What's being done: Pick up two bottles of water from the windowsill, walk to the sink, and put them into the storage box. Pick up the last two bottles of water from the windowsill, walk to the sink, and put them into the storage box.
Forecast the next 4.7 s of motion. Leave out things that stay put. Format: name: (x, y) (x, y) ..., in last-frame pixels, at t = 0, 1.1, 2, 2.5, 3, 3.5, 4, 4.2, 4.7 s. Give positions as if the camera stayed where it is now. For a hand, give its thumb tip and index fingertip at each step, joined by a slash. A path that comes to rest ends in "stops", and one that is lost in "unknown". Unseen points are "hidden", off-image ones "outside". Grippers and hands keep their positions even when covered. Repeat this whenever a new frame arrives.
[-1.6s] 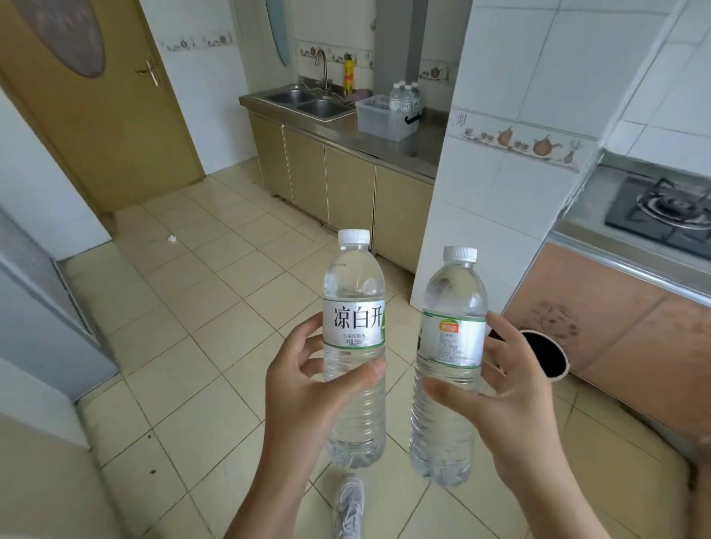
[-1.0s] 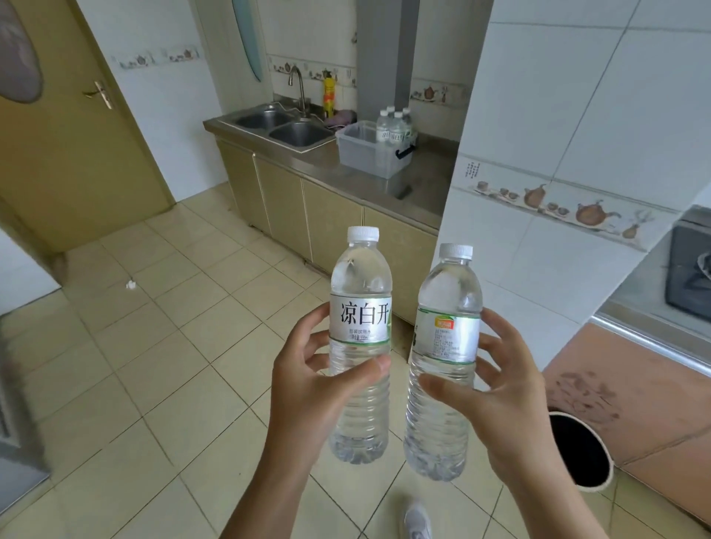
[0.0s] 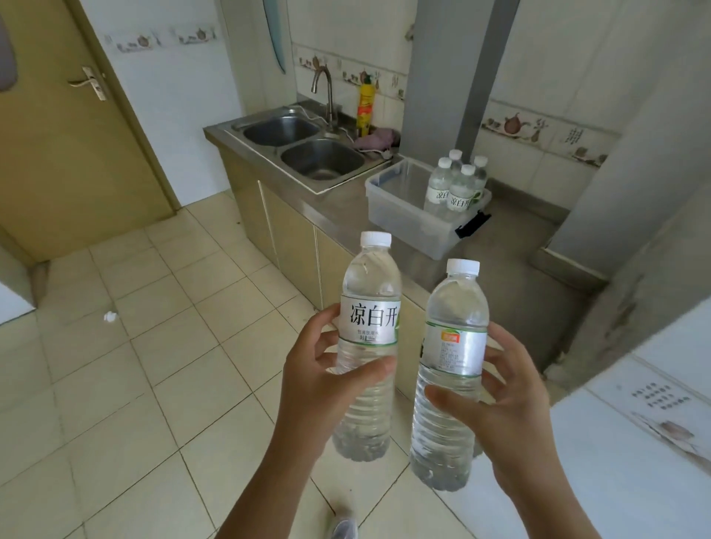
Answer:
clear water bottle with white cap: (368, 348) (412, 149) (415, 153) (411, 163) (413, 159) (413, 159) hidden hidden hidden
clear water bottle with white cap: (451, 376) (436, 167) (434, 164) (430, 169) (430, 172) (430, 172) hidden hidden hidden
left hand: (393, 370)/(351, 305) (421, 160)/(407, 139) (418, 166)/(418, 144) (414, 171)/(416, 156) (422, 150)/(431, 131) (438, 177)/(453, 169) (379, 307)/(414, 296) (351, 383)/(392, 385) outside
right hand: (425, 401)/(470, 328) (420, 171)/(452, 140) (423, 161)/(447, 142) (422, 162)/(442, 147) (427, 148)/(441, 137) (434, 182)/(459, 186) (362, 303)/(392, 331) (317, 385)/(339, 437) outside

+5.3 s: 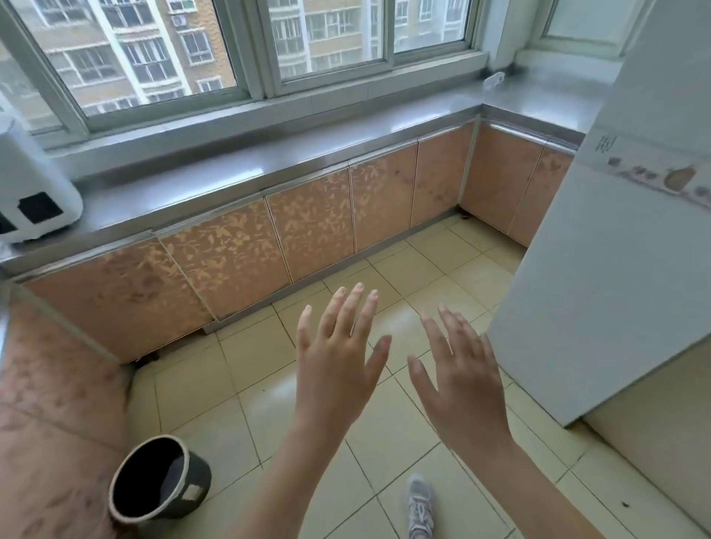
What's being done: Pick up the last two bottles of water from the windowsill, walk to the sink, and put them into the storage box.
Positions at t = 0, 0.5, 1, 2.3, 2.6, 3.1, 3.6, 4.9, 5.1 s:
clear water bottle with green leaf label: (493, 81) (493, 81) (493, 81) (493, 81) (493, 81) (493, 81) (493, 81) (574, 78) (577, 79)
left hand: (382, 334)/(367, 296) (424, 197)/(411, 180) (432, 121)/(425, 113) (485, 57)/(485, 51) (500, 60)/(499, 53) (518, 56)/(515, 50) (501, 80)/(500, 70) (577, 81)/(577, 73) (579, 83)/(580, 73)
right hand: (415, 357)/(425, 319) (449, 207)/(454, 190) (449, 128)/(457, 120) (497, 56)/(505, 51) (510, 51)/(518, 51) (528, 50)/(531, 53) (524, 60)/(528, 61) (604, 102)/(621, 91) (609, 96)/(624, 87)

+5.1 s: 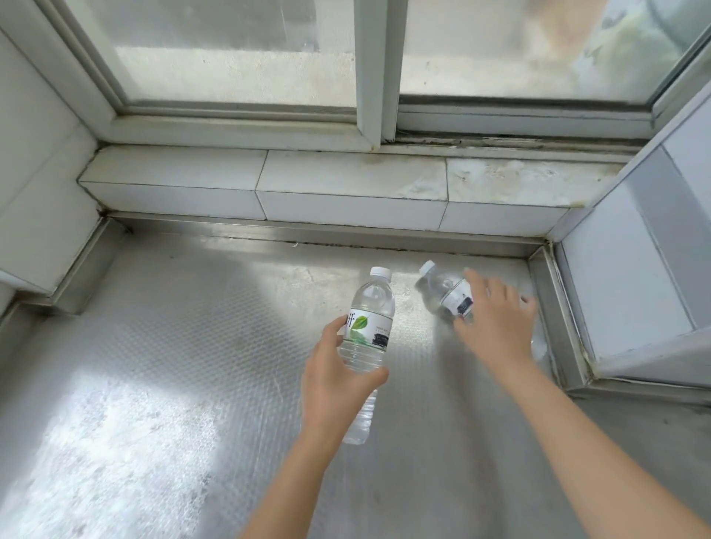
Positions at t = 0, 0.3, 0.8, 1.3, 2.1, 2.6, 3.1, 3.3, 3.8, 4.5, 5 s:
clear water bottle with green leaf label: (364, 355) (367, 361) (372, 405) outside hidden hidden hidden hidden hidden hidden hidden
clear water bottle with green leaf label: (480, 312) (448, 335) (473, 397) outside hidden hidden hidden hidden hidden hidden hidden
left hand: (384, 375)/(355, 320) (390, 385)/(361, 327) (406, 448)/(359, 358) outside unknown
right hand: (457, 320)/(471, 276) (441, 348)/(447, 298) (446, 439)/(490, 367) outside unknown

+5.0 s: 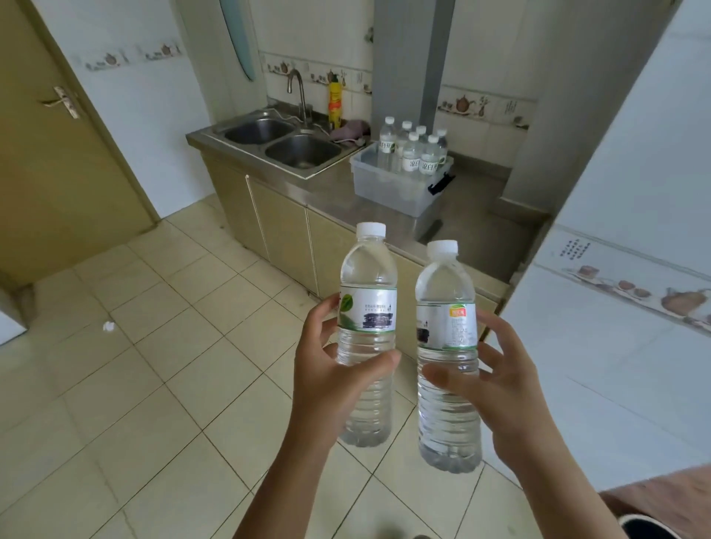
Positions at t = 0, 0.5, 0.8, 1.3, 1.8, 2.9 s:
clear water bottle with green leaf label: (367, 336) (360, 201) (343, 170) (343, 130) (377, 127) (376, 142)
clear water bottle with green leaf label: (448, 357) (405, 208) (383, 177) (371, 136) (395, 123) (391, 144)
left hand: (398, 361)/(350, 297) (380, 215)/(351, 183) (360, 178)/(334, 158) (353, 137)/(338, 118) (383, 133)/(376, 124) (381, 149)/(381, 131)
right hand: (426, 381)/(461, 315) (394, 220)/(411, 187) (371, 189)/(388, 161) (362, 146)/(382, 121) (384, 131)/(405, 113) (381, 147)/(398, 133)

